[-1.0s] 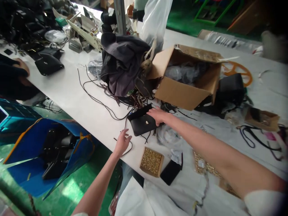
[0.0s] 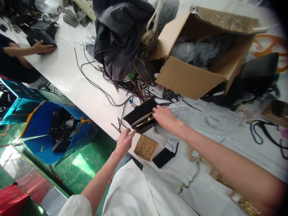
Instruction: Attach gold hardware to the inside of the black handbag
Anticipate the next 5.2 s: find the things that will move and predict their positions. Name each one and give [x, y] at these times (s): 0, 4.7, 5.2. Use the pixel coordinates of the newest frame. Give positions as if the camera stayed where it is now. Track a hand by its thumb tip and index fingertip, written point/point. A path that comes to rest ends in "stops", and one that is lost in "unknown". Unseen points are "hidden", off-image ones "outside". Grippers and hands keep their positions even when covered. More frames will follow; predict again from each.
black handbag with gold clasp: [143, 118] [138, 190] [137, 190]
left hand: [130, 137]/[137, 130] [124, 183]/[125, 178] [123, 179]/[125, 177]
right hand: [157, 115]/[156, 118] [128, 182]/[128, 182] [130, 183]/[128, 180]

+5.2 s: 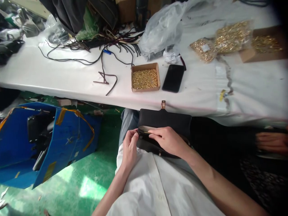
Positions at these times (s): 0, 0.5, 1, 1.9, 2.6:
black handbag with gold clasp: [165, 131] [163, 132] [162, 131] [160, 132] [158, 132]
left hand: [136, 133]/[139, 133] [136, 134]/[139, 132] [135, 135]/[138, 134] [132, 141]/[132, 136] [132, 142]/[131, 135]
right hand: [150, 135]/[145, 133] [151, 136]/[146, 132] [149, 139]/[145, 135] [138, 140]/[135, 139] [134, 138]/[135, 140]

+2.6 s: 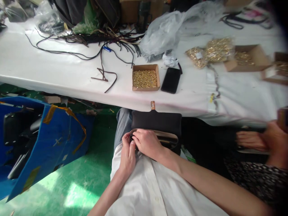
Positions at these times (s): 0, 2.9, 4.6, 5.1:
left hand: [132, 141]/[131, 134] [140, 142]/[136, 136] unknown
right hand: [134, 137]/[134, 139] [159, 116]/[161, 116] unknown

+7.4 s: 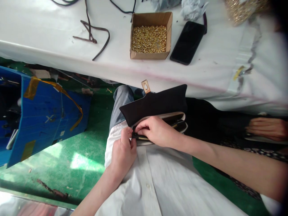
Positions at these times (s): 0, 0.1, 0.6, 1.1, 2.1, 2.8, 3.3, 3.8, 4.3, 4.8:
black handbag with gold clasp: [156, 115] [157, 116] [157, 122] [154, 119] [155, 130] [152, 120] [160, 120] [167, 117] [170, 122] [168, 130]
left hand: [131, 139]/[133, 132] [131, 140]/[133, 131] [131, 141]/[133, 131] [130, 142]/[132, 133] [128, 144]/[131, 142] [123, 134]/[128, 130] [123, 129]/[131, 127] [132, 128]/[136, 127] [131, 129]/[138, 128] unknown
right hand: [139, 131]/[135, 134] [139, 131]/[136, 134] [133, 137]/[133, 137] [130, 140]/[132, 138] [129, 143]/[132, 140] [129, 134]/[129, 135] [128, 132]/[129, 130] [138, 129]/[136, 130] [138, 127]/[137, 128] [137, 127]/[137, 127]

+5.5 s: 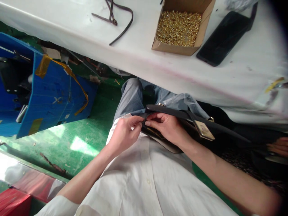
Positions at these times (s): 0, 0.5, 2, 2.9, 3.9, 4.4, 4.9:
black handbag with gold clasp: [178, 128] [178, 125] [176, 118] [174, 115] [176, 114] [170, 112] [170, 113]
left hand: [139, 125]/[147, 124] [140, 123]/[148, 122] [138, 126]/[146, 125] [139, 124]/[144, 125] [140, 122]/[142, 116] [138, 117]/[139, 123] [137, 116]/[137, 123]
right hand: [143, 121]/[146, 120] [148, 130]/[140, 122] [145, 124]/[140, 119] [147, 123]/[142, 120] [148, 122]/[143, 118] [146, 117]/[141, 113] [145, 117]/[141, 111]

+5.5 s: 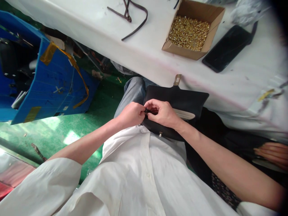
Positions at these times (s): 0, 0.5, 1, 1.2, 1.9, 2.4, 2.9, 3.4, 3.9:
black handbag with gold clasp: [173, 112] [175, 112] [175, 112] [174, 113] [169, 111] [169, 107] [168, 107] [168, 109] [166, 108]
left hand: [141, 114]/[139, 118] [141, 114]/[147, 108] [140, 114]/[149, 109] [140, 114]/[147, 113] [137, 115]/[139, 116] [136, 114]/[143, 116] [136, 112]/[139, 115] stops
right hand: [148, 115]/[145, 109] [148, 114]/[147, 106] [148, 115]/[152, 110] [147, 116]/[151, 111] [145, 116]/[147, 112] [149, 110]/[147, 108] [148, 112]/[146, 110] [145, 111]/[144, 112] [144, 112]/[143, 110]

